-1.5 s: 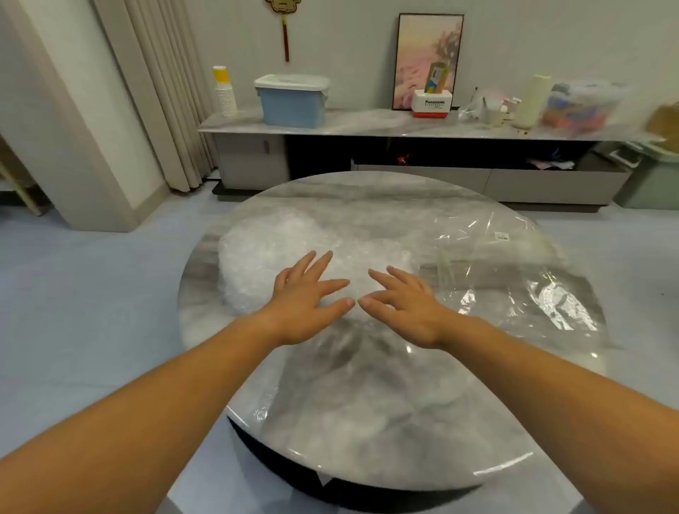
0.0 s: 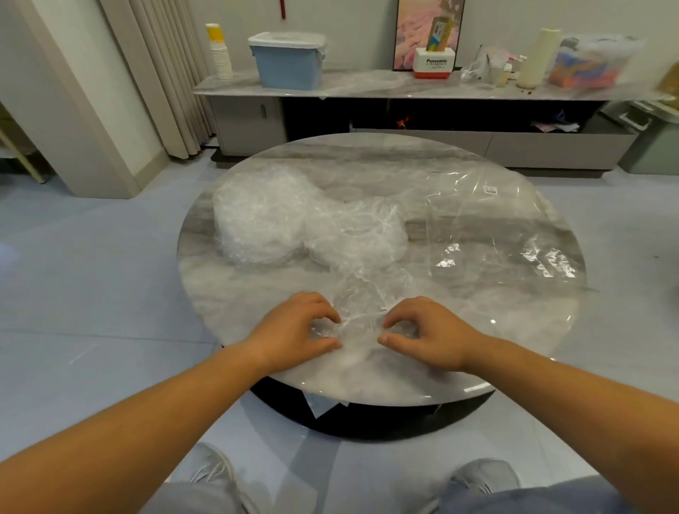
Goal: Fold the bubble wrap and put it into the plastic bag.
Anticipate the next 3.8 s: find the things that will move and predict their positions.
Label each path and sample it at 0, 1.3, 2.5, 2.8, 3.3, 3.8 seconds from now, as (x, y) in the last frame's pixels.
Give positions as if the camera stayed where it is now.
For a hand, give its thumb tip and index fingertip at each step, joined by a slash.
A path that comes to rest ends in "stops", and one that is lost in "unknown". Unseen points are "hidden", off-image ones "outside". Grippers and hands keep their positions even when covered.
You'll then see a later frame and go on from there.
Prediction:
clear bubble wrap piece: (364, 305) (354, 310) (359, 297) (358, 300) (357, 301) (344, 304)
left hand: (344, 342)/(341, 323) (340, 314)/(319, 303) (340, 272)/(337, 285) (324, 274)/(327, 291) (333, 299)/(316, 285) (342, 309)/(309, 291)
right hand: (379, 337)/(382, 331) (376, 307)/(383, 308) (380, 274)/(379, 277) (394, 269)/(392, 290) (386, 303)/(403, 313) (359, 304)/(361, 294)

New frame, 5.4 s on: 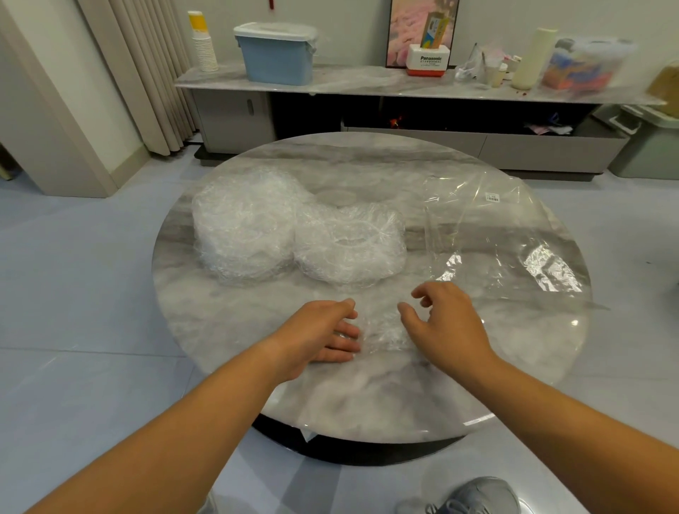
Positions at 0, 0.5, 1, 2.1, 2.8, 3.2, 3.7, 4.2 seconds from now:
clear bubble wrap piece: (380, 331) (374, 326) (349, 332) (361, 305) (490, 228) (492, 264) (491, 287) (494, 295)
left hand: (355, 301)/(359, 318) (362, 307)/(361, 322) (353, 296)/(357, 314) (350, 297)/(346, 301) (460, 263)/(456, 281) (466, 297)/(461, 306) (478, 301)/(466, 277) (472, 303)/(461, 267)
right hand: (400, 303)/(412, 296) (384, 308)/(398, 310) (346, 347)/(343, 324) (385, 299)/(373, 287) (532, 208)/(497, 230) (529, 240)/(498, 264) (541, 254)/(502, 285) (538, 257)/(503, 293)

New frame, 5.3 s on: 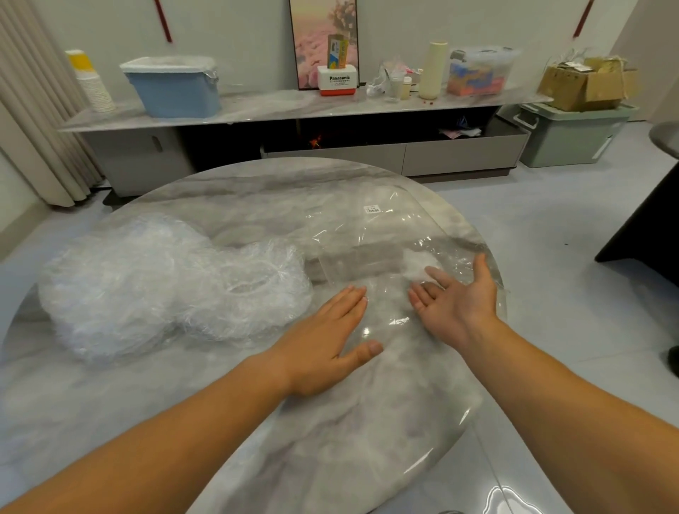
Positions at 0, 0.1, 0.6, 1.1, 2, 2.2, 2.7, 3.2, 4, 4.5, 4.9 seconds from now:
clear bubble wrap piece: hidden hidden hidden hidden (227, 300) (207, 312) (225, 381) (226, 380) (245, 386) (227, 394) (256, 405)
clear bubble wrap piece: hidden hidden hidden hidden hidden hidden hidden hidden (188, 404) (131, 395) (131, 395)
left hand: (379, 345)/(368, 291) (377, 346)/(368, 294) (368, 340)/(360, 291) (356, 336)/(355, 309) (195, 327)/(199, 290) (161, 358)/(183, 307) (168, 469)/(176, 380) (181, 455)/(192, 420) (163, 352)/(153, 371) (195, 432)/(203, 387) (234, 458)/(241, 437)
right hand: (475, 252)/(420, 269) (473, 250)/(421, 263) (476, 244)/(435, 262) (449, 267)/(444, 275) (248, 305)/(258, 285) (241, 310)/(246, 295) (238, 447)/(256, 425) (223, 440)/(237, 394) (262, 425)/(306, 438) (243, 435)/(286, 434) (278, 453)/(290, 444)

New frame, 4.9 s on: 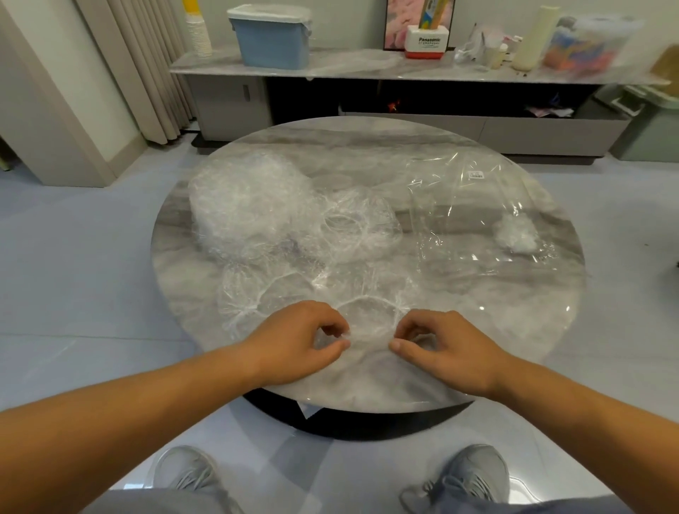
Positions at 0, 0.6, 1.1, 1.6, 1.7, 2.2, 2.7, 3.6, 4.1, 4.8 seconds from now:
clear bubble wrap piece: (368, 307) (365, 311) (370, 309) (373, 309) (371, 312) (369, 322) (356, 331) (335, 337) (331, 345) (359, 334)
left hand: (348, 342)/(350, 330) (343, 319)/(330, 310) (368, 298)/(351, 270) (364, 309)/(344, 272) (360, 292)/(341, 273) (353, 288)/(349, 302) (344, 318)/(322, 299) (346, 318)/(308, 296) (330, 321)/(310, 321) (359, 322)/(356, 314)
right hand: (388, 342)/(393, 341) (385, 320)/(395, 320) (381, 324)/(398, 307) (379, 287)/(392, 266) (376, 280)/(388, 254) (387, 335)/(387, 338) (389, 338)/(378, 341) (373, 367)/(363, 340) (366, 377)/(350, 343) (372, 381)/(357, 347)

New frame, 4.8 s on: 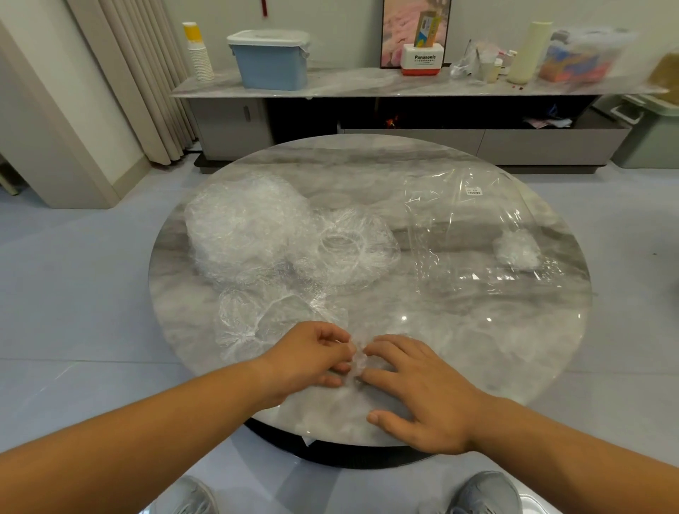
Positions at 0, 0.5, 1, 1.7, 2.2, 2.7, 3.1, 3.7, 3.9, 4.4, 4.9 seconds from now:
clear bubble wrap piece: (356, 361) (387, 346) (387, 342) (356, 363) (363, 355) (401, 315) (457, 272) (489, 291) (489, 303) (500, 258) (483, 251)
left hand: (356, 348)/(353, 340) (377, 345)/(358, 341) (375, 336)/(354, 360) (365, 331)/(350, 330) (356, 342)/(351, 334) (392, 298)/(379, 298) (423, 271)/(422, 282) (475, 308)/(458, 277) (484, 299)/(469, 254) (490, 309)/(476, 261) (483, 310)/(474, 269)
right hand: (370, 412)/(354, 375) (401, 326)/(424, 305) (394, 321)/(411, 316) (355, 395)/(352, 370) (375, 378)/(367, 345) (419, 296)/(399, 306) (492, 256)/(469, 270) (523, 245)/(494, 283) (519, 253)/(488, 293) (558, 234)/(504, 254) (539, 250)/(502, 271)

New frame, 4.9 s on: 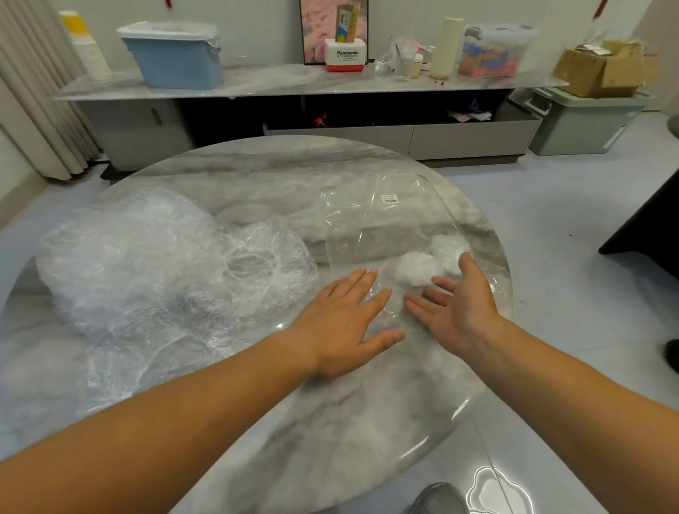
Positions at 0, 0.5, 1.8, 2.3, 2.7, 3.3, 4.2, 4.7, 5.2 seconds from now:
clear bubble wrap piece: (154, 360) (154, 360) (228, 385) (241, 373) (238, 378) (251, 377) (245, 390) (249, 396) (243, 402)
clear plastic bag with label: (395, 246) (387, 242) (374, 252) stops
left hand: (399, 332)/(391, 284) (393, 335)/(391, 295) (168, 492)/(203, 451) (195, 485)/(229, 412) (199, 490)/(231, 408) (209, 423)/(211, 385) (205, 386)/(192, 397) (206, 389)/(184, 399) (209, 391)/(178, 379)
right hand: (455, 255)/(423, 280) (453, 255)/(435, 280) (257, 443)/(290, 441) (237, 461)/(251, 433) (236, 478)/(246, 441) (250, 404)/(255, 414) (260, 395)/(269, 410) (263, 390)/(274, 402) (260, 415)/(278, 403)

